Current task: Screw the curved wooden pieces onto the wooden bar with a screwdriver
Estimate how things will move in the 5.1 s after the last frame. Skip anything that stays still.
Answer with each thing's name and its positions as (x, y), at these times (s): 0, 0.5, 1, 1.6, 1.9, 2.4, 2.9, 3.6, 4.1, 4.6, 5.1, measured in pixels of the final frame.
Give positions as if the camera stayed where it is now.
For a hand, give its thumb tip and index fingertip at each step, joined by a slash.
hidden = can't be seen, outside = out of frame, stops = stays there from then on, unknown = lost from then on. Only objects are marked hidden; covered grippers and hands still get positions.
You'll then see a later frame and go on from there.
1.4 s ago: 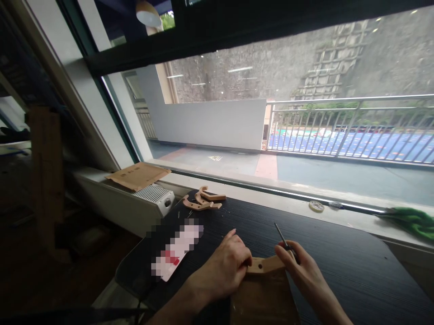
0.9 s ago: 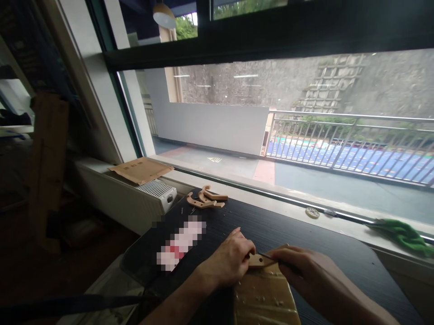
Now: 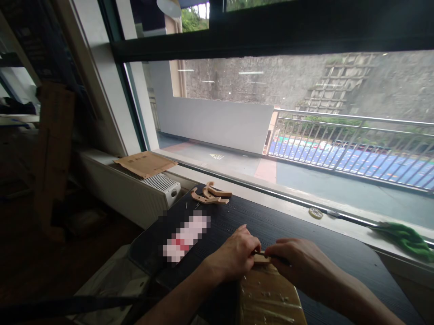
black-handled screwdriver: (271, 256) (269, 255) (265, 251) (265, 249) (265, 250) (266, 250) (267, 250) (262, 249) (261, 248) (261, 245) (256, 244)
left hand: (251, 256)/(262, 257) (253, 258)/(261, 258) (254, 257)/(255, 265) (253, 258)/(253, 258) (255, 264)/(253, 261) (254, 258)/(253, 263) (255, 262)/(255, 262) (254, 260)/(255, 259) (253, 260)/(253, 260) (253, 257)/(253, 258) (252, 256)/(250, 258)
right hand: (277, 259)/(267, 265) (275, 256)/(276, 268) (271, 254)/(268, 264) (272, 250)/(268, 261) (271, 254)/(267, 262) (276, 253)/(275, 264) (277, 254)/(276, 264) (269, 251)/(273, 259) (268, 250)/(271, 260) (269, 248)/(272, 257) (264, 245)/(264, 250)

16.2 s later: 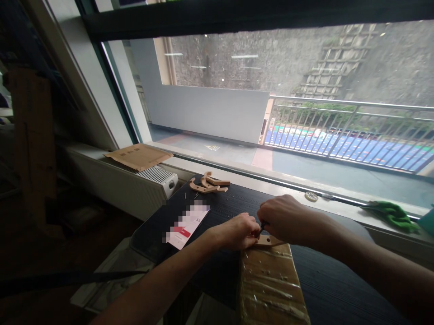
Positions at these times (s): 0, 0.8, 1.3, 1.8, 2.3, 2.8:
right hand: (274, 224)/(272, 230) (264, 227)/(270, 230) (266, 224)/(269, 231) (266, 225)/(267, 230) (270, 224)/(267, 230) (270, 226)/(270, 231)

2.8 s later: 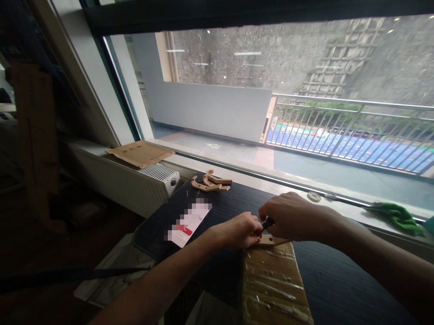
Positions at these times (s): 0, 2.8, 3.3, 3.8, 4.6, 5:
black-handled screwdriver: (268, 223) hidden hidden (291, 226) (265, 225) (266, 226)
curved wooden piece with holes: hidden (273, 236) (274, 233) (273, 234) (261, 233) (262, 237)

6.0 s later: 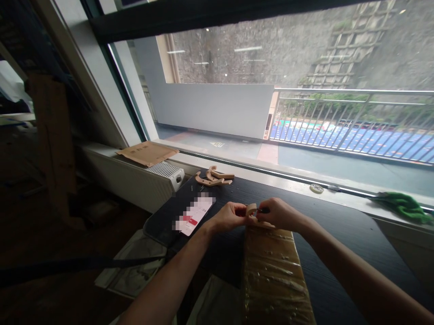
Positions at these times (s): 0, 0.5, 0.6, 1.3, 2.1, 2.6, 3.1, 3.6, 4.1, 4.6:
black-handled screwdriver: (263, 210) (261, 210) (262, 209) (262, 213) (266, 214) (296, 216) (298, 216) (296, 205) (272, 210) (270, 211)
curved wooden piece with holes: (261, 223) (259, 223) (260, 222) (257, 225) (264, 227) (271, 225) stops
right hand: (256, 216)/(262, 218) (256, 215)/(260, 217) (256, 215)/(261, 216) (255, 215)/(262, 221) (263, 215)/(265, 221) (287, 219)/(290, 227) (290, 217)/(290, 224) (294, 209)/(284, 204) (276, 213)/(270, 220) (275, 213)/(268, 220)

